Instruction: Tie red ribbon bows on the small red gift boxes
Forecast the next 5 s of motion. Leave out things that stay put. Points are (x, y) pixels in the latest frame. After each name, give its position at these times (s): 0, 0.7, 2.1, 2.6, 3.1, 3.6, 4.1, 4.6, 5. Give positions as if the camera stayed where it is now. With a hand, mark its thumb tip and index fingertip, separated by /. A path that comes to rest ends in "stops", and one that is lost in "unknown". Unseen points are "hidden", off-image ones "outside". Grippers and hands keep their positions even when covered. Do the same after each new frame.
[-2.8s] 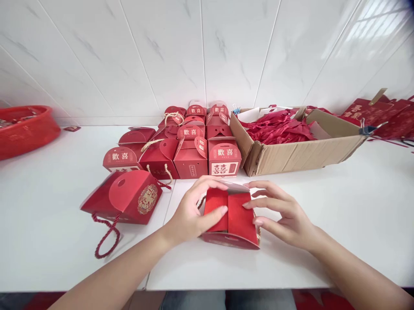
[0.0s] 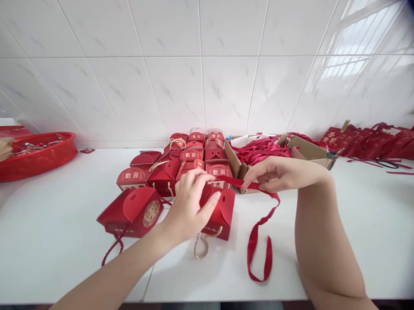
red satin ribbon: (267, 217) (257, 214) (253, 219) (253, 220) (247, 216) (238, 219) (238, 222) (237, 221) (211, 204)
left hand: (218, 194)/(217, 181) (233, 191)/(226, 200) (221, 197)/(219, 201) (217, 185)/(218, 189) (212, 185)/(204, 184) (195, 195)/(195, 186) (198, 192)/(188, 193) (195, 181)/(191, 185) (169, 146)/(176, 138)
right hand: (263, 190)/(248, 192) (252, 195)/(247, 186) (233, 197)/(242, 194) (223, 181)/(215, 179) (223, 160)/(225, 172) (208, 182)/(210, 179) (203, 189)/(205, 186) (209, 178)/(212, 178) (222, 290)/(219, 297)

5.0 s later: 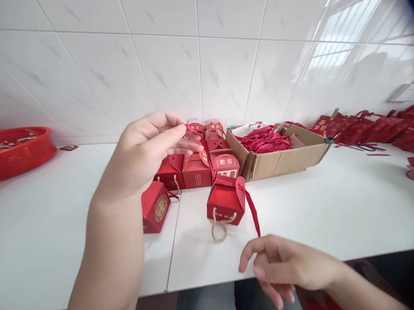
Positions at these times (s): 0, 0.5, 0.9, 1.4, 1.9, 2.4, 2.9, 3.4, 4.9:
small red gift box with gold cord: (226, 203) (226, 200) (226, 200) (233, 197) (246, 193) (261, 195) (252, 196) (241, 198) (236, 206)
red satin ribbon: (242, 188) (228, 181) (223, 180) (234, 175) (245, 171) (254, 169) (247, 138) (239, 173) (251, 176)
left hand: (194, 130)/(196, 122) (159, 118)/(156, 122) (142, 115)/(147, 120) (177, 122)/(167, 103) (216, 97)/(207, 88) (232, 93)/(231, 81) (251, 105)/(240, 80) (228, 97)/(219, 97) (242, 95)/(235, 103)
right hand: (254, 268)/(247, 275) (263, 214)/(261, 208) (291, 167)/(286, 165) (277, 136)/(281, 143) (283, 112)/(279, 126) (296, 91)/(271, 105) (257, 112)/(240, 128) (284, 97)/(271, 97) (290, 95)/(284, 98)

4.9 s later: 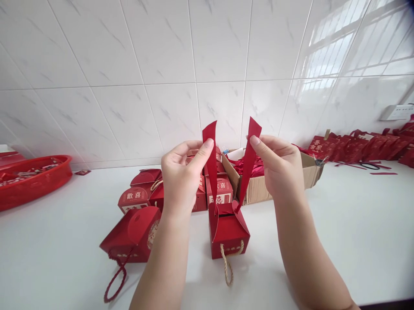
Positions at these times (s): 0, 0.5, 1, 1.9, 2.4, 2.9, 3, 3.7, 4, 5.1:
red satin ribbon: (225, 207) (224, 181) (226, 179) (230, 183) (223, 196) (223, 196) (224, 197) (223, 201) (225, 213) (232, 226)
left hand: (214, 143)/(211, 147) (232, 151)/(227, 154) (239, 158)/(223, 162) (240, 173)/(240, 178) (221, 185)/(230, 189) (228, 194)/(231, 183) (226, 190)/(230, 182) (163, 199)/(170, 196) (147, 221)/(150, 215) (183, 231)/(183, 227)
right hand: (253, 139)/(250, 141) (237, 152)/(233, 155) (235, 152)/(237, 172) (241, 154)/(237, 167) (244, 191)/(233, 198) (240, 189)/(230, 195) (239, 187)/(227, 192) (275, 187)/(276, 198) (286, 207)/(288, 216) (284, 215)/(281, 194)

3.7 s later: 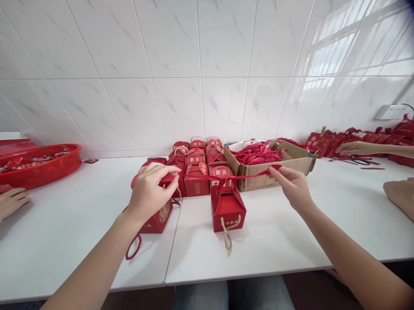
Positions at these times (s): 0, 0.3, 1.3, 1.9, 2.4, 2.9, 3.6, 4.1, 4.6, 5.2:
small red gift box with gold cord: (228, 209) (228, 209) (228, 209) (230, 215) (233, 218) (234, 218) (235, 220) (240, 223) stops
red satin ribbon: (225, 178) (226, 191) (232, 199) (229, 203) (234, 207) (235, 208) (245, 205) (247, 205) (247, 196) (240, 198)
left hand: (175, 175)/(180, 174) (160, 194)/(162, 191) (192, 201)/(192, 198) (217, 188)/(207, 202) (228, 201)/(219, 209) (227, 204)/(210, 207) (233, 206)/(232, 199) (244, 193)/(242, 198) (244, 199)/(245, 196) (234, 191)/(235, 193)
right hand: (270, 169)/(270, 180) (278, 188)/(280, 197) (276, 193)/(275, 177) (236, 196)/(242, 203) (244, 205)/(255, 222) (250, 206)/(258, 221) (262, 200)/(254, 193) (247, 196)/(244, 192) (251, 190)/(249, 188) (238, 202)/(234, 207)

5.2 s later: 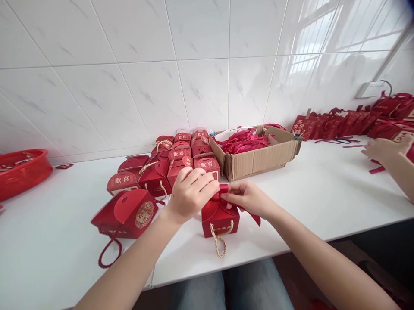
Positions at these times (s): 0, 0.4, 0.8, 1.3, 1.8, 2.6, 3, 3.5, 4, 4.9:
small red gift box with gold cord: (221, 217) (221, 217) (221, 217) (215, 224) (211, 226) (213, 224) (214, 222) (215, 219) (217, 217) (214, 214)
red satin ribbon: (223, 191) (215, 195) (216, 197) (217, 189) (214, 196) (215, 194) (215, 194) (216, 191) (218, 187) (217, 192)
left hand: (215, 184)/(216, 187) (203, 199)/(198, 194) (205, 199)/(197, 208) (222, 174)/(215, 171) (213, 193)/(209, 198) (215, 196)/(214, 191) (213, 196)/(213, 192) (212, 189)/(214, 187) (213, 186)/(215, 175) (213, 187)/(218, 188)
right hand: (220, 195)/(218, 201) (220, 197)/(213, 199) (222, 197)/(215, 198) (217, 200)/(223, 214) (217, 199)/(223, 194) (221, 194)/(215, 194) (221, 195)/(218, 199) (217, 189)/(217, 199) (217, 184)/(216, 193) (222, 195)/(220, 188)

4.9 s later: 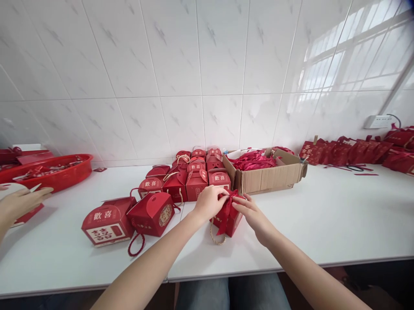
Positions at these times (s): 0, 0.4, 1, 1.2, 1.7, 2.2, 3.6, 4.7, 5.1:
small red gift box with gold cord: (227, 216) (229, 215) (227, 212) (230, 209) (231, 208) (230, 211) (232, 211) (229, 217) (229, 216)
red satin ribbon: (230, 200) (232, 197) (231, 194) (233, 192) (235, 192) (232, 196) (232, 198) (230, 202) (230, 202)
left hand: (226, 196)/(230, 197) (226, 195)/(230, 197) (226, 195)/(230, 196) (228, 193)/(231, 195) (230, 192)/(233, 193) (228, 193)/(232, 195) (230, 196)/(228, 198) (227, 200)/(224, 205) (227, 199)/(223, 204)
right hand: (234, 202)/(231, 198) (241, 198)/(236, 193) (241, 197)/(232, 188) (244, 194)/(235, 184) (243, 185)/(240, 189) (236, 195)/(231, 192) (240, 197)/(235, 197) (237, 201)/(233, 200) (237, 196)/(234, 195)

